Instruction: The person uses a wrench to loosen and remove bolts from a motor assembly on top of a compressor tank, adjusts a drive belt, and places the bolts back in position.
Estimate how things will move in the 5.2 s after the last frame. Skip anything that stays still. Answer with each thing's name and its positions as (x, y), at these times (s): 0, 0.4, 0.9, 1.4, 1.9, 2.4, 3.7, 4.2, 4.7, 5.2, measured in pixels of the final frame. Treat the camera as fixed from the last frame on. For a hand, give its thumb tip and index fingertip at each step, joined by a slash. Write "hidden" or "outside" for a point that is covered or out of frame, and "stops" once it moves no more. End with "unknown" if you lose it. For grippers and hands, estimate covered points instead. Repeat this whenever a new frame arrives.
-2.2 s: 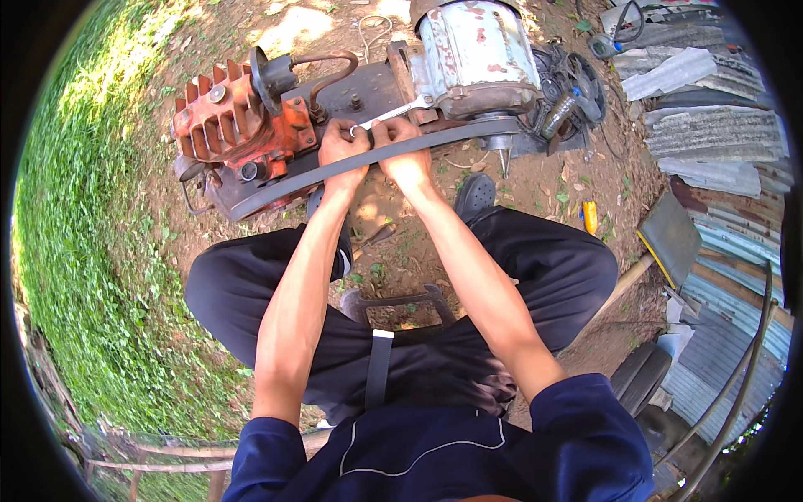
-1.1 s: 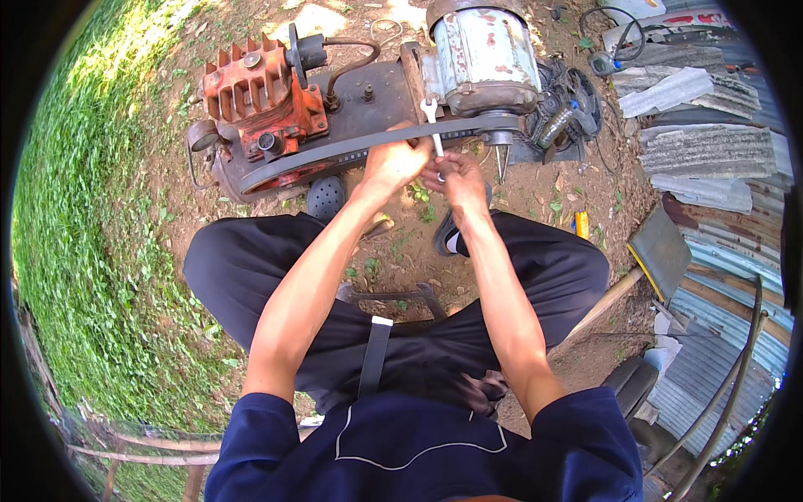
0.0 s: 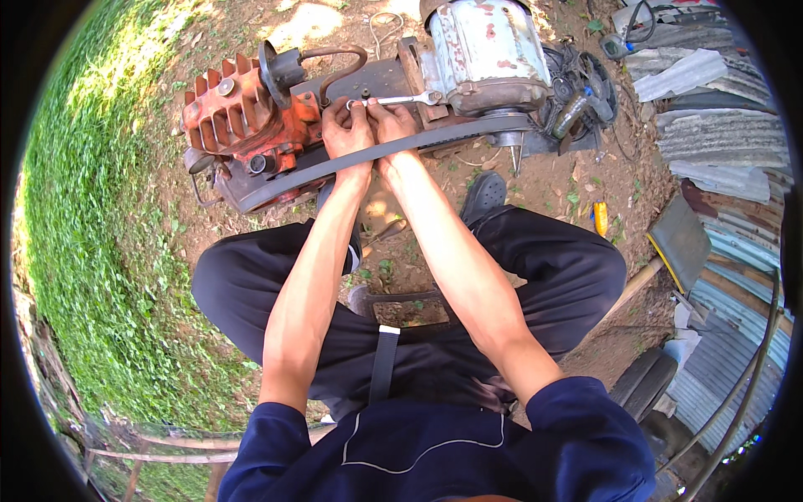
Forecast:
silver combination wrench: (395, 100) (400, 88) (413, 113) (458, 125) (421, 130) (401, 110) (471, 178) (451, 192) (463, 185) (460, 177)
left hand: (357, 103)/(346, 99) (361, 87)/(355, 79) (385, 122)/(374, 129) (469, 184)/(472, 171) (381, 111)/(378, 110) (360, 106)/(357, 103) (434, 103)/(432, 88) (436, 101)/(428, 91) (427, 94)/(423, 82) (435, 104)/(432, 87)
right hand: (373, 99)/(376, 101) (381, 83)/(380, 83) (398, 119)/(393, 123) (477, 143)/(469, 154) (401, 143)/(394, 146) (372, 114)/(369, 116) (490, 196)/(487, 207) (475, 198)/(475, 201) (477, 191)/(482, 194) (474, 184)/(480, 190)

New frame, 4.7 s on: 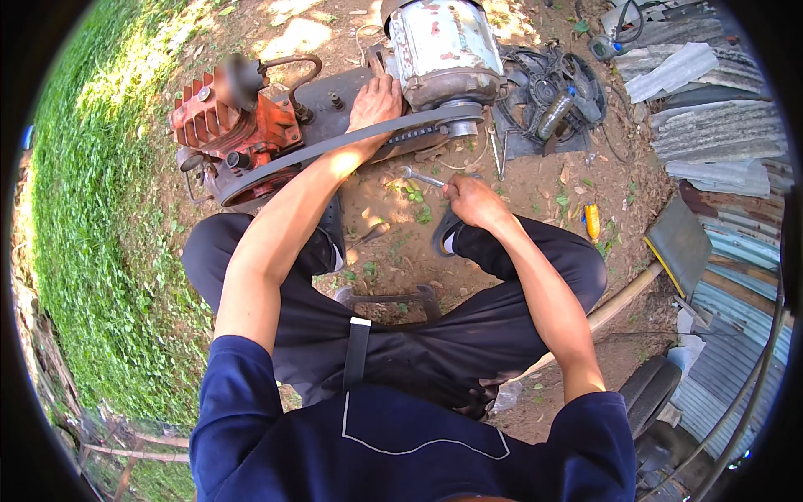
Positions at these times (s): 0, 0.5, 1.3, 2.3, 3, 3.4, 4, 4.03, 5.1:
silver combination wrench: (433, 182) (429, 174) (423, 172) (423, 173) (427, 173) (387, 199) hidden hidden (363, 209)
left hand: (395, 96)/(392, 85) (401, 105)/(400, 90) (403, 104)/(401, 92) (406, 105)/(395, 93) (376, 104)/(368, 101) (352, 155)/(372, 171) (363, 145)/(377, 163) (370, 140)/(383, 159) (367, 134)/(374, 152)
right hand: (446, 186)/(453, 190) (442, 179)/(451, 187) (442, 182)/(447, 192) (439, 182)/(444, 191) (443, 183)/(439, 190) (397, 218)/(394, 214) (401, 125)/(404, 112) (405, 122)/(408, 110) (397, 112)/(404, 109)

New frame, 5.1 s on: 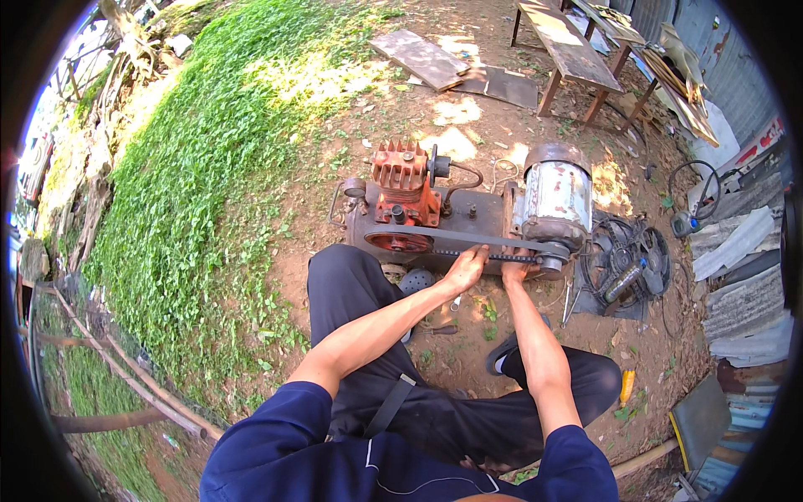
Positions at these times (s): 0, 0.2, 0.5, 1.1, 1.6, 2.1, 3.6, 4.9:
right hand: (508, 240)/(514, 240) (512, 241)/(517, 244) (516, 240)/(517, 248) (509, 242)/(515, 248) (510, 246)/(512, 248) (509, 259)/(511, 244) (523, 257)/(525, 247) (527, 283)/(528, 277)

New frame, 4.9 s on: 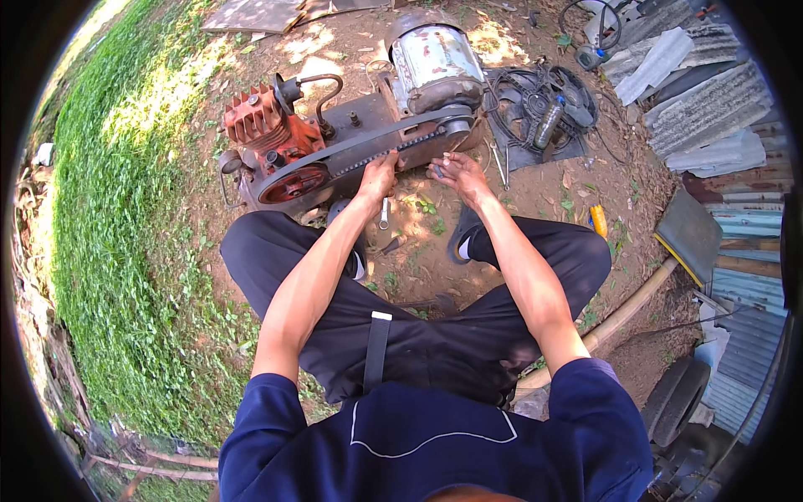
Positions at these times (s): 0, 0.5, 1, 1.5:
small metal bolt: hidden (450, 164) (442, 161) (421, 167)
left hand: (395, 151)/(399, 168) (392, 152)/(400, 167) (404, 162)/(416, 163) (405, 165)/(416, 162)
right hand: (444, 161)/(443, 156) (448, 162)/(450, 157) (440, 162)/(439, 155) (426, 173)/(426, 162)

